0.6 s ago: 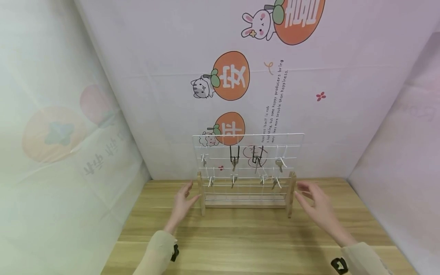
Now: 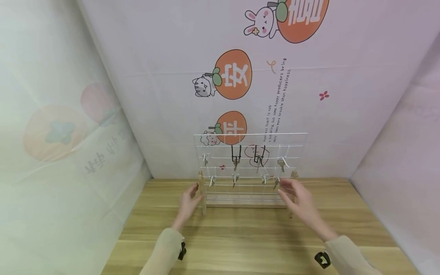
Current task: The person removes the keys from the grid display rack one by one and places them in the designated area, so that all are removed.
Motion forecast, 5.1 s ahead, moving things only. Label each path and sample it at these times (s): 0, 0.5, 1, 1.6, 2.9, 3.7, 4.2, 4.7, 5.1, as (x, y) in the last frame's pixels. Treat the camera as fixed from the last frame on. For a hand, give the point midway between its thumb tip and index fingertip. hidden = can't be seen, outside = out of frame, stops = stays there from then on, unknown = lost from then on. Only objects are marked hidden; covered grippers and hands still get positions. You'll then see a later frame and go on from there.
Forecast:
right hand: (284, 187) (268, 185) (256, 181) (241, 179) (219, 172) (212, 161) stops

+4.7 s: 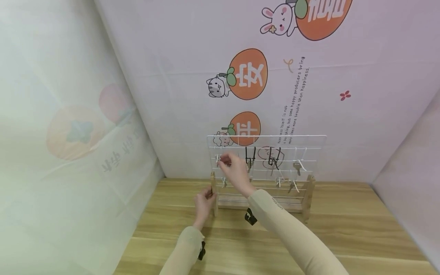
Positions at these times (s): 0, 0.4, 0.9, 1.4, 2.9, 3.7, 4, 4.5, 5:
small silver key with ring: (219, 163) (216, 165) (216, 168) (216, 169) (224, 194) (233, 226) (235, 235) (234, 240) (233, 242)
right hand: (223, 160) (223, 161) (224, 162) (223, 165) (230, 188) (238, 220) (240, 227) (239, 233) (239, 235)

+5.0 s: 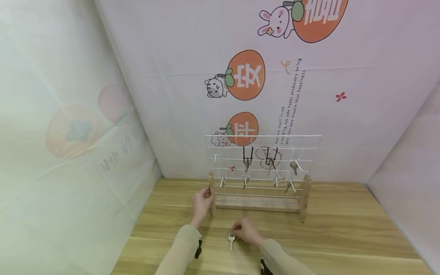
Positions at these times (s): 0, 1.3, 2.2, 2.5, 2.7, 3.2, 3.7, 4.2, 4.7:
right hand: (236, 234) (238, 234) (240, 236) (241, 234) (243, 231) (248, 208) (252, 183) (253, 170) (253, 166)

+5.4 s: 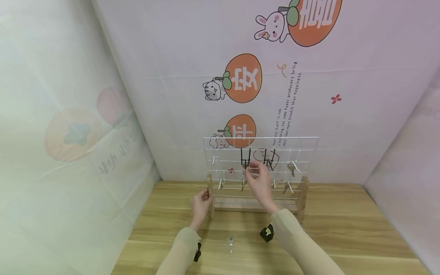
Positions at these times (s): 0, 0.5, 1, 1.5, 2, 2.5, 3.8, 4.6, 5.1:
silver key with ring: (245, 167) (245, 168) (244, 168) (244, 168) (244, 169) (242, 172) (241, 174) (241, 177) (240, 190)
right hand: (251, 167) (250, 167) (251, 166) (252, 165) (251, 166) (251, 168) (251, 169) (250, 173) (248, 187)

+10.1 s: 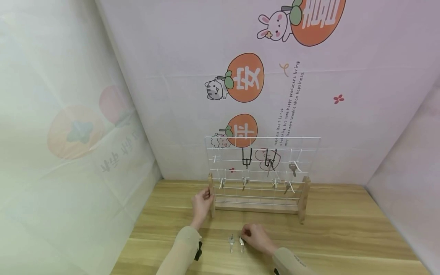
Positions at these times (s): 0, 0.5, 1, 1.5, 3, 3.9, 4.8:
right hand: (245, 237) (246, 238) (248, 238) (256, 224) (277, 167) stops

